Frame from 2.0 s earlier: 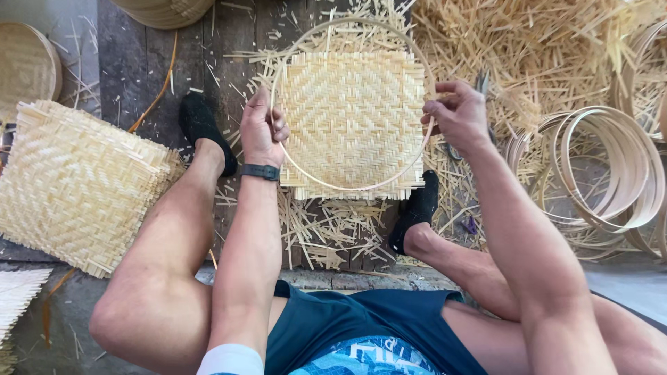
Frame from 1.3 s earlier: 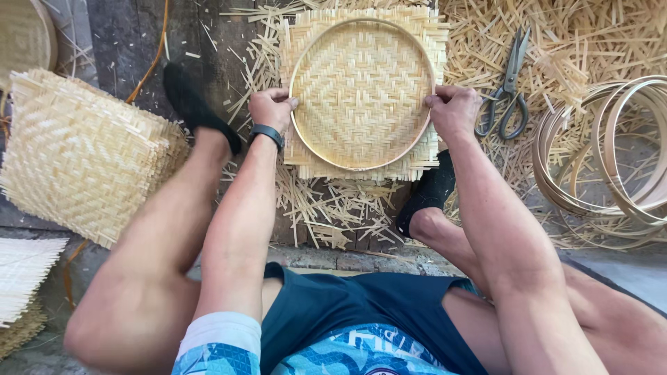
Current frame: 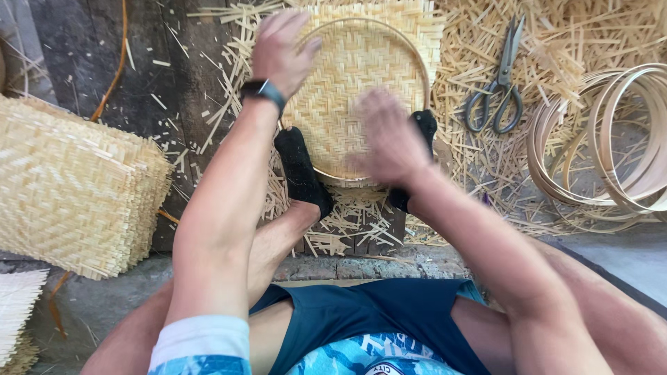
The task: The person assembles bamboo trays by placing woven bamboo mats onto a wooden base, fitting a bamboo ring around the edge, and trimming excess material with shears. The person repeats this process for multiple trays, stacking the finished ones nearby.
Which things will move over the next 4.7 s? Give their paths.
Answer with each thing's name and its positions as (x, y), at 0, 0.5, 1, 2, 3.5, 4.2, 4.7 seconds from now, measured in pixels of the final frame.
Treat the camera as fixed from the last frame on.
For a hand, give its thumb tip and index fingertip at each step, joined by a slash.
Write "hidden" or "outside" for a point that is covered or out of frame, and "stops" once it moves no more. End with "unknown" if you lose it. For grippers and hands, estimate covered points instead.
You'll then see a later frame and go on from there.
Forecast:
thin bamboo ring: (356, 100) (364, 98) (366, 99) (354, 119) (370, 114) (355, 129) (356, 128)
woven bamboo mat: (359, 96) (364, 91) (366, 97) (354, 119) (370, 121) (355, 129) (358, 128)
round wooden base with legs: hidden hidden hidden hidden (363, 93) (355, 129) (356, 128)
large metal shears: (501, 81) (501, 81) (501, 81) (501, 81) (501, 81) (491, 99) (461, 123)
left hand: (319, 39)/(306, 12) (348, 17)/(350, 8) (354, 7)/(342, 27) (276, 70)/(290, 112) (230, 80)/(267, 73) (383, 84)/(316, 100) (397, 146)/(371, 92)
right hand: (349, 154)/(358, 100) (323, 132)/(321, 107) outside (288, 43)/(317, 47) (497, 71)/(460, 69) (476, 137)/(504, 123) (456, 137)/(480, 128)

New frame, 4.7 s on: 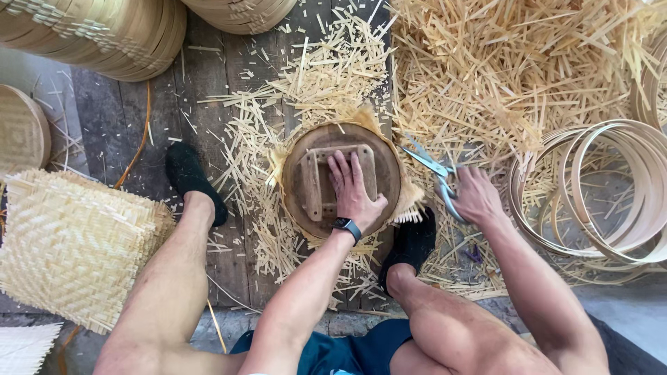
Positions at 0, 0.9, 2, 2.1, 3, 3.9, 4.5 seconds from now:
thin bamboo ring: (342, 182) (346, 185) (339, 186) (340, 185) (335, 185) stops
woven bamboo mat: (344, 182) (346, 187) (339, 186) (340, 185) (333, 185) stops
round wooden base with legs: (342, 182) (346, 185) (339, 186) (340, 185) (335, 185) stops
large metal shears: (442, 173) (422, 152) (408, 146) (421, 150) (416, 144) (389, 142) (409, 152)
left hand: (382, 196)/(351, 153) (371, 218)/(373, 166) (379, 205)/(347, 167) (377, 214)/(355, 168) (341, 239)/(354, 191) (363, 196)/(330, 154) (352, 222)/(356, 171)
right hand: (436, 186)/(460, 177) (419, 161)/(439, 144) (415, 155)/(428, 137) (430, 161)/(440, 144) (426, 155)/(440, 143) (403, 151)/(415, 134) (419, 159)/(433, 147)

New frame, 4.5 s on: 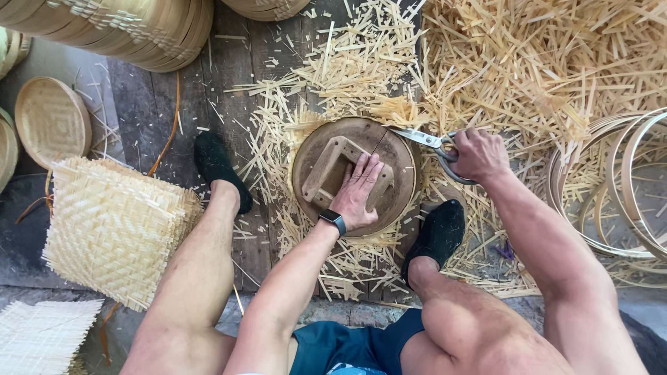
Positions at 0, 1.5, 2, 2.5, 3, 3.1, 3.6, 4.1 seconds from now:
thin bamboo ring: (354, 176) (359, 180) (363, 183) (365, 185) (360, 187) (360, 189) (368, 185) (367, 180)
round wooden base with legs: (354, 176) (359, 180) (363, 183) (365, 185) (360, 187) (360, 189) (367, 186) (366, 181)
large metal shears: (437, 143) (421, 139) (414, 131) (412, 136) (409, 138) (410, 139) (533, 122) (529, 119)
left hand: (375, 214)/(380, 162) (385, 215)/(372, 164) (375, 229)/(380, 176) (359, 236)/(383, 189) (337, 235)/(378, 199) (339, 236)/(378, 201) (382, 134)/(379, 133) (405, 131)/(393, 125)
right hand: (446, 151)/(462, 139) (433, 147)/(452, 131) (431, 151)/(451, 130) (431, 153)/(447, 138) (426, 155)/(440, 132) (427, 152)/(440, 139) (521, 143)/(530, 140) (422, 174)/(426, 179)

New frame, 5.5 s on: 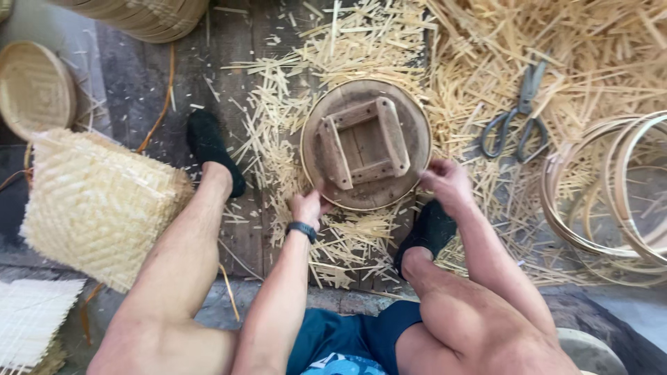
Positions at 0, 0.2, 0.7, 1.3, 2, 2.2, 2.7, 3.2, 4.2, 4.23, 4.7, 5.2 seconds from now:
thin bamboo ring: (366, 145) (370, 143) (366, 137) (333, 97) (365, 134) (377, 140) (381, 118) outside hidden hidden hidden hidden
woven bamboo mat: hidden hidden (366, 137) (333, 97) (365, 134) (377, 140) (381, 118) outside hidden hidden hidden hidden
round wooden base with legs: (366, 145) (370, 143) (370, 131) (434, 177) (378, 130) stops
woven bamboo mat: (101, 208) (101, 208) (101, 208) (101, 208) (101, 208) (101, 208) (101, 208) (101, 208) (101, 208) (101, 208) (101, 181) (67, 197)
left hand: (322, 186)/(318, 190) (352, 202)/(351, 203) (326, 172)/(321, 174) (276, 118)/(272, 101) (295, 100)/(303, 105) (316, 106)/(299, 98) (401, 198)/(414, 174) outside (228, 26)/outside (214, 58)/(198, 19) (177, 206)/(142, 194) (121, 203)/(118, 204)
right hand: (420, 174)/(423, 166) (419, 178)/(424, 177) (382, 145)/(395, 122) (499, 154)/(450, 136) (457, 167)/(445, 165) (444, 170)/(451, 180) (490, 163)/(479, 165) (441, 190)/(445, 185) (448, 180)/(450, 176) (448, 177)/(445, 182) (413, 185)/(408, 195) (422, 179)/(415, 176)

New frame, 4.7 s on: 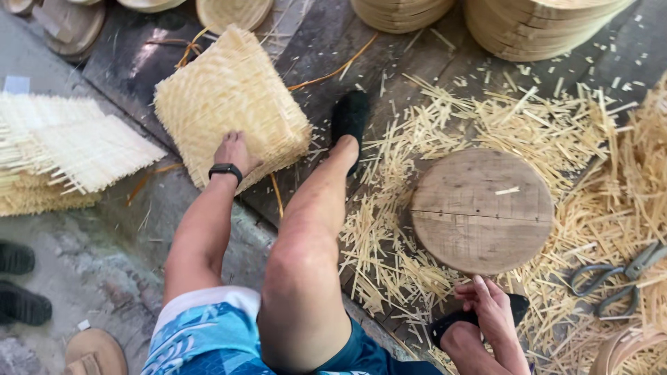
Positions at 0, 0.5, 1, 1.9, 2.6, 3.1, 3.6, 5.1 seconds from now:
woven bamboo mat: (229, 106) (217, 105) (246, 105) (202, 60) (491, 217) (484, 214) (525, 239) (489, 214)
left hand: (261, 163)/(241, 135) (238, 135)/(234, 134) (283, 161)/(268, 136) (180, 84)/(186, 73) (445, 237)/(441, 225) (423, 197)/(411, 189) (483, 273)/(484, 267) outside
right hand: (477, 278)/(463, 284) (486, 279)/(478, 271) (486, 278)/(477, 271) (498, 277)/(489, 270) (526, 258)/(531, 252) (469, 247)/(494, 222) (460, 247)/(482, 219) outside

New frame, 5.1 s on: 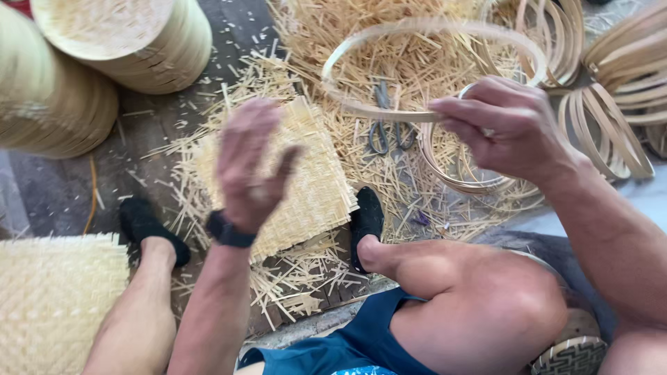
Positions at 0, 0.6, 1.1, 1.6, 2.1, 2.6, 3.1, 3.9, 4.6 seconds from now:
thin bamboo ring: (434, 69) (292, 150) (287, 172) (340, 215) (304, 171) (278, 173) (269, 185) (280, 183) (281, 182)
left hand: (297, 152)/(279, 123) (159, 158)/(191, 172) (172, 169)/(196, 190) (250, 156)/(261, 184) (204, 167)/(222, 192) (177, 186)/(197, 206) (209, 206)/(204, 200) (233, 213)/(225, 212) (234, 214)/(228, 214)
right hand: (450, 125)/(441, 108) (374, 64)/(361, 91) (338, 90)/(339, 113) (268, 152)/(321, 147) (332, 101)/(340, 109) (352, 103)/(361, 133) (319, 166)/(322, 154) (328, 161)/(332, 153) (328, 163)/(332, 155)

